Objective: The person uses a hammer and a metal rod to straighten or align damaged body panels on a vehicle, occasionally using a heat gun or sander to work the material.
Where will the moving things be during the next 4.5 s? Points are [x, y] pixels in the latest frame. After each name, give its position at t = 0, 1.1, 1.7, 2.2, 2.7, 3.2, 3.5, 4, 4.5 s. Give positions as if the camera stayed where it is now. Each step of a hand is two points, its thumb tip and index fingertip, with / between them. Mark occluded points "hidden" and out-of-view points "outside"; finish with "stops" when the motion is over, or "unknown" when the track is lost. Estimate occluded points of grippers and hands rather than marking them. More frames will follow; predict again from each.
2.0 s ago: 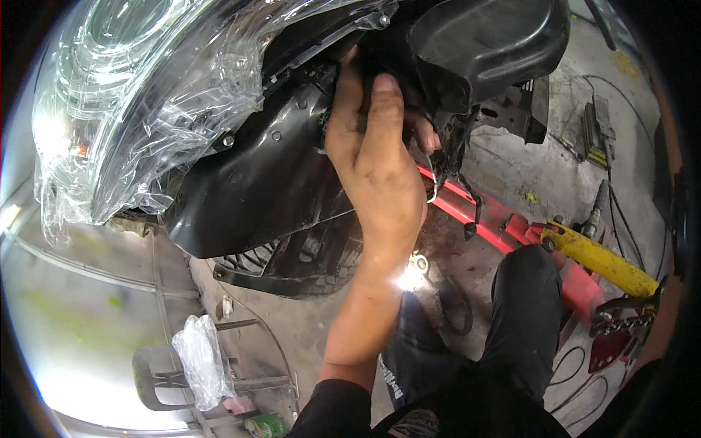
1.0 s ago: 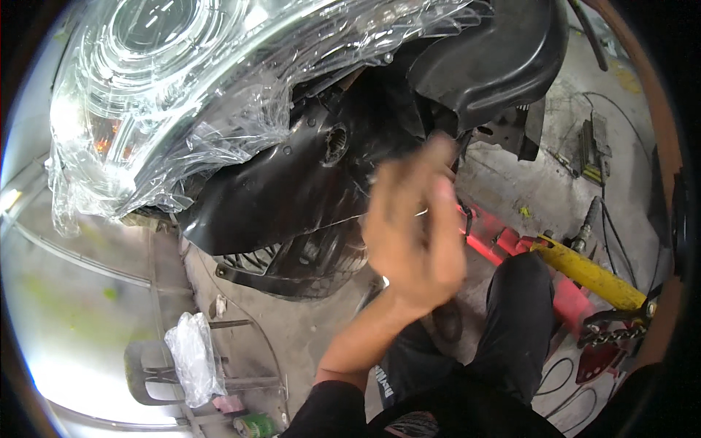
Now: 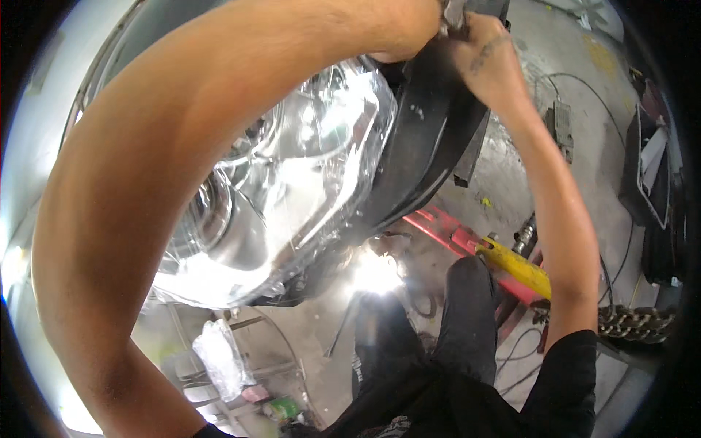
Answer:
metal hammer: [456, 22] [459, 63] [505, 59] [524, 48] [463, 65] [454, 70] [456, 78] [472, 72] [454, 308]
thin metal rod: hidden [414, 53] [429, 82] [426, 96] [423, 77] [411, 82] [413, 90] [415, 81] [422, 43]
left hand: [397, 30]/[407, 8] [396, 54]/[390, 50] [412, 84]/[403, 81] [409, 99]/[399, 97] [412, 83]/[404, 84] [407, 85]/[396, 87] [405, 93]/[395, 93] [405, 86]/[399, 83] [404, 49]/[393, 49]
right hand: [454, 31]/[453, 21] [459, 73]/[451, 55] [490, 50]/[492, 45] [521, 31]/[520, 47] [463, 76]/[477, 75] [454, 85]/[470, 83] [452, 93]/[468, 92] [470, 89]/[488, 88] [440, 312]/[450, 310]

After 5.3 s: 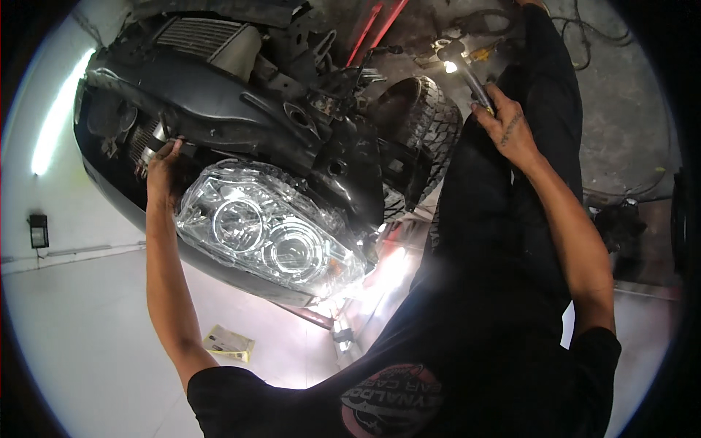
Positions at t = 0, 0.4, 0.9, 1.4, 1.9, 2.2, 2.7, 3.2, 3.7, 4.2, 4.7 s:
metal hammer: [479, 92] [478, 94] [473, 95] [476, 97] [474, 93] [471, 91] [467, 92] [463, 95] [463, 96] [466, 95] [469, 95]
thin metal rod: [166, 134] [162, 137] [161, 138] [157, 145] [161, 144] [163, 142] [166, 139] [160, 137] [155, 137] [163, 141] [169, 146]
right hand: [477, 104]/[480, 94] [477, 105]/[476, 87] [471, 103]/[472, 96] [470, 107]/[469, 100] stops

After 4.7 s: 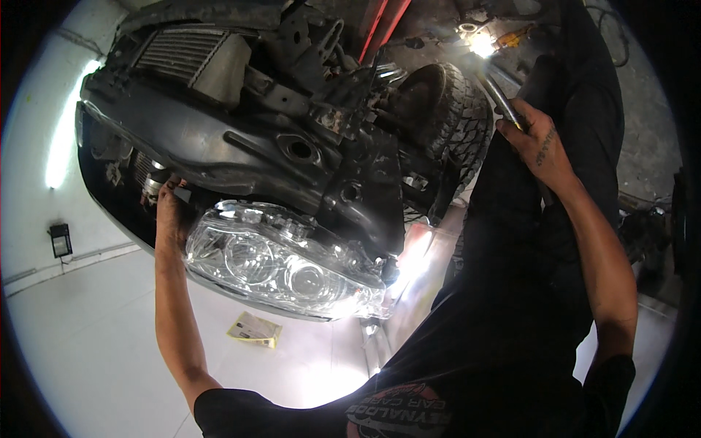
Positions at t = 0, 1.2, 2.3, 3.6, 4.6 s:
metal hammer: [505, 106] [381, 111] [117, 144] [132, 139] [136, 154]
thin metal rod: [168, 180] hidden hidden [208, 154] [205, 150]
left hand: [179, 170]/[191, 161] [192, 154]/[205, 145] [209, 170]/[216, 160] [207, 161]/[216, 154] [203, 163]/[214, 163]
right hand: [503, 122]/[500, 114] [388, 153]/[384, 92] [113, 155]/[120, 136] [126, 145]/[133, 126] [133, 149]/[134, 146]

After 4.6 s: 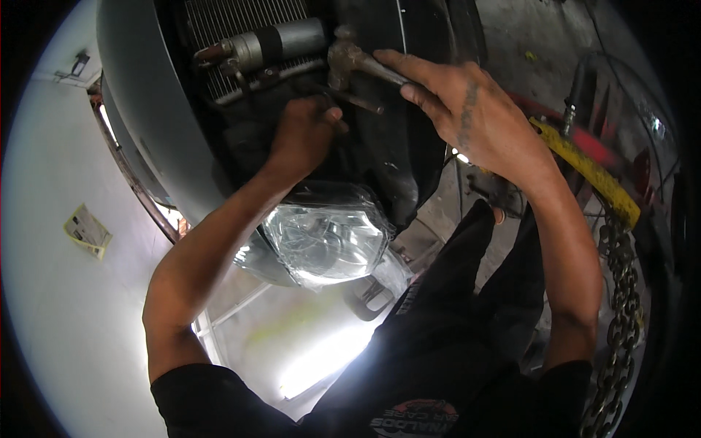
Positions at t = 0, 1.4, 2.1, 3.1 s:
metal hammer: [392, 77] [459, 156] [452, 112] [489, 54]
thin metal rod: [350, 100] hidden [482, 309] [392, 239]
left hand: [339, 107]/[341, 115] [456, 295]/[467, 279] [481, 297]/[486, 291] [397, 236]/[375, 223]
right hand: [416, 87]/[393, 60] [372, 115]/[378, 113] [387, 81]/[391, 71] [340, 40]/[349, 29]

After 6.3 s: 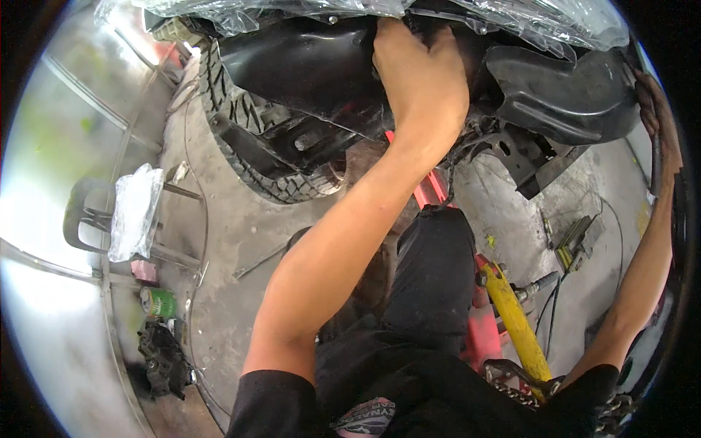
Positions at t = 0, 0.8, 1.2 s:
metal hammer: [655, 148] [666, 162] [666, 171]
left hand: [440, 27]/[428, 41] [488, 67]/[478, 28] [463, 106]/[456, 57]

